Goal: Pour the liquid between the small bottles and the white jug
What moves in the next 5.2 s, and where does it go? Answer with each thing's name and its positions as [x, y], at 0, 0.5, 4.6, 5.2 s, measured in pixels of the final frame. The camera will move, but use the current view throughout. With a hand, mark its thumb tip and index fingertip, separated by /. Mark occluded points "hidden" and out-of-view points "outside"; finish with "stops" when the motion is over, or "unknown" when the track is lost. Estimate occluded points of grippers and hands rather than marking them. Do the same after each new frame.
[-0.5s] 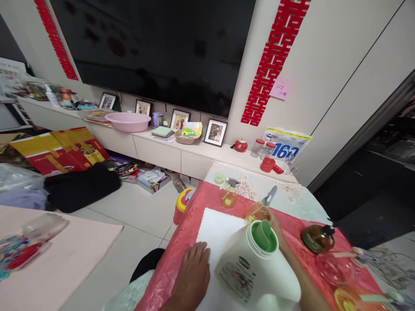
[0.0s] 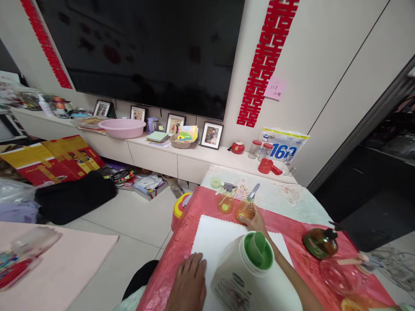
grey spray head with pale green collar: outside outside [179, 250] [197, 259]
left hand: [196, 278]/[206, 262] [198, 273]/[207, 262] outside/[177, 264] [196, 280]/[200, 264]

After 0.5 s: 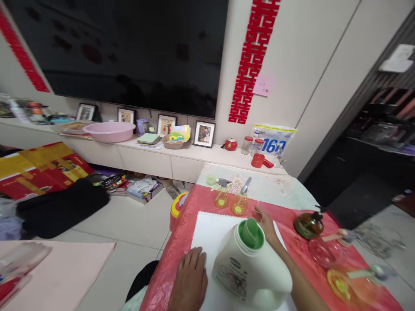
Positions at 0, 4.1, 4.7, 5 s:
yellow ribbed bottle: [347, 286] hidden hidden [303, 270]
grey spray head with pale green collar: [379, 273] [177, 245] [195, 253] [195, 256]
left hand: [197, 266]/[205, 254] [164, 292]/[173, 253] [194, 270]/[198, 256] [194, 275]/[199, 260]

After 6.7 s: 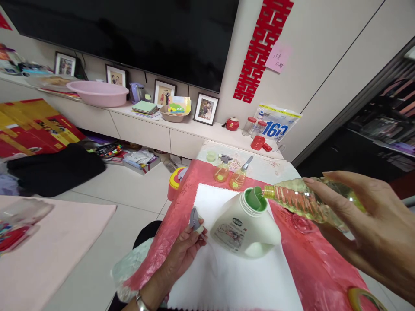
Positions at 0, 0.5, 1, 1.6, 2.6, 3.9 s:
yellow ribbed bottle: [309, 200] [308, 197] [300, 194] [297, 190] hidden [225, 275]
grey spray head with pale green collar: [195, 219] [196, 221] [195, 221] [195, 221] [176, 209] [197, 227]
left hand: [199, 232]/[202, 222] [198, 232]/[202, 222] [198, 232]/[201, 221] [198, 232]/[202, 222] [181, 216]/[183, 210] [203, 246]/[210, 229]
right hand: [325, 213]/[311, 184] [323, 211]/[308, 182] [328, 202]/[300, 180] [323, 202]/[286, 187] unknown

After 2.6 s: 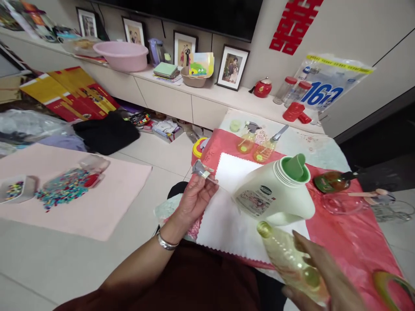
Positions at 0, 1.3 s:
grey spray head with pale green collar: [202, 170] [223, 188]
left hand: [207, 177]/[208, 172] [229, 205]/[235, 192]

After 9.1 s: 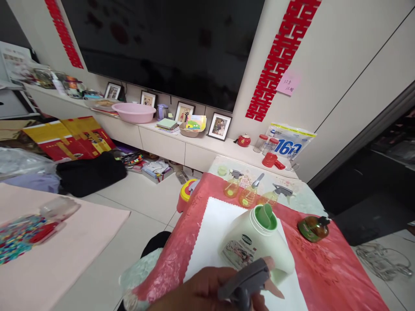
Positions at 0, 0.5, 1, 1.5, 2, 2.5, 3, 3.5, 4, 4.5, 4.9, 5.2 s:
pink translucent bottle: hidden hidden [336, 284] [310, 228] [307, 217] [312, 213] [314, 208] [309, 204] [305, 215] outside [254, 308] [247, 305]
grey spray head with pink trigger: [248, 282] [209, 235] [207, 230] [208, 237] [208, 237] [207, 237] [207, 239] [207, 238] [208, 238] [186, 220] [184, 218] [190, 222]
left hand: outside/[260, 295] [222, 258]/[218, 238] [210, 242]/[211, 232] [212, 250]/[212, 236] [214, 251]/[214, 239] [214, 250]/[213, 233] [214, 251]/[213, 236] [215, 250]/[214, 236] [215, 251]/[214, 237] [191, 229]/[191, 223] [190, 227]/[188, 220] [196, 236]/[195, 226]

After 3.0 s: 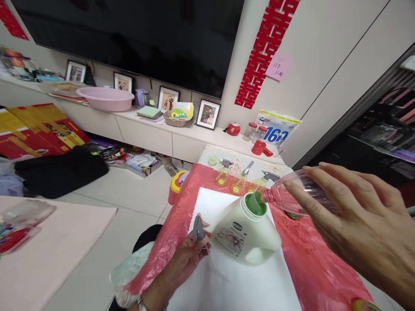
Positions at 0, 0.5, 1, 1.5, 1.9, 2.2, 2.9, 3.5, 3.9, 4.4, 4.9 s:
pink translucent bottle: [302, 193] [297, 189] [293, 200] [293, 299] [244, 286] [238, 285] [226, 285] [223, 292] [222, 297] [219, 297] [220, 306]
grey spray head with pink trigger: [198, 229] [198, 229] [199, 229] [174, 214] [172, 212] [179, 215] [196, 235] [198, 236] [200, 238] [200, 234] [202, 235]
left hand: [205, 240]/[204, 225] [206, 239]/[205, 226] [206, 240]/[206, 227] [181, 222]/[180, 216] [179, 221]/[177, 214] [185, 229]/[185, 219] [201, 254]/[204, 243] [202, 257]/[208, 239] [205, 260]/[209, 251] [208, 248]/[211, 245] [200, 256]/[208, 259]
right hand: [326, 203]/[293, 185] [318, 204]/[288, 189] [308, 205]/[283, 191] outside/[286, 257] [245, 299]/[246, 260] [240, 298]/[239, 258] [223, 297]/[232, 257] [225, 302]/[230, 259] [226, 299]/[227, 261] [228, 284]/[218, 264] [233, 270]/[203, 294]

